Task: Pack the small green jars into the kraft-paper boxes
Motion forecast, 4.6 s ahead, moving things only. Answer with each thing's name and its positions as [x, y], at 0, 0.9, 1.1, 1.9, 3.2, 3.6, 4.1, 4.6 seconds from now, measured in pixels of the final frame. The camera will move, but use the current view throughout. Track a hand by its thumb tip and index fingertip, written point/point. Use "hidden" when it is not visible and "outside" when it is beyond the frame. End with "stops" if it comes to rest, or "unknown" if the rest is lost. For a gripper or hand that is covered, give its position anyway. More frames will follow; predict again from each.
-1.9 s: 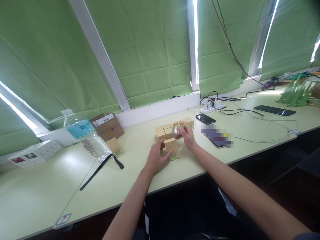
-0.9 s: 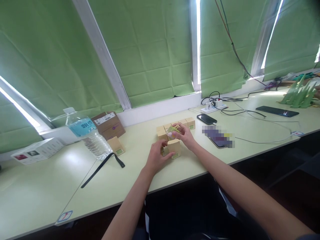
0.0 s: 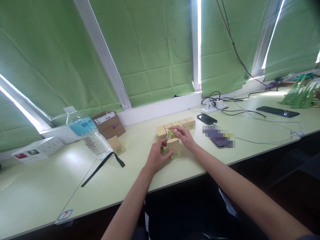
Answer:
left hand: [173, 152]/[168, 142] [172, 151]/[166, 142] [172, 151]/[166, 141] [171, 151]/[166, 142] [171, 150]/[167, 142] [171, 150]/[169, 146] [170, 149]/[168, 146] [165, 145]/[164, 143]
right hand: [174, 131]/[169, 131] [174, 132]/[169, 132] [174, 132]/[169, 134] [172, 138]/[167, 140] [174, 132]/[174, 137] [174, 132]/[177, 138] [173, 133]/[173, 140] [173, 132]/[175, 140]

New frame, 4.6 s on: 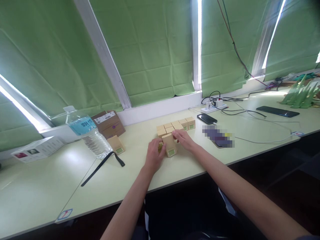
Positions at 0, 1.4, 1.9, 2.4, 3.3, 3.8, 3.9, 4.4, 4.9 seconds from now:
right hand: [173, 131]/[175, 140] [170, 137]/[169, 137] [171, 138]/[169, 138] [171, 138]/[169, 138] [171, 138]/[169, 139] [171, 135]/[169, 139] [171, 134]/[170, 139] [170, 136]/[170, 140] [168, 149]/[168, 141]

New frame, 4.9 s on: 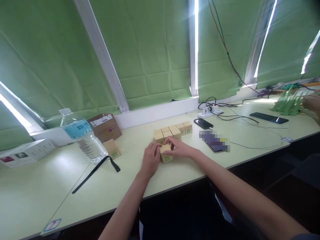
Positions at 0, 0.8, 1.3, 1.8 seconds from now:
small kraft-paper box with green label: [166, 153] [185, 133] stops
left hand: [158, 147]/[162, 146] [158, 149]/[162, 148] [157, 147]/[161, 147] [142, 144]/[144, 143]
right hand: [165, 154]/[165, 145] [187, 134]/[184, 128] [184, 131]/[182, 126] [152, 163]/[158, 158]

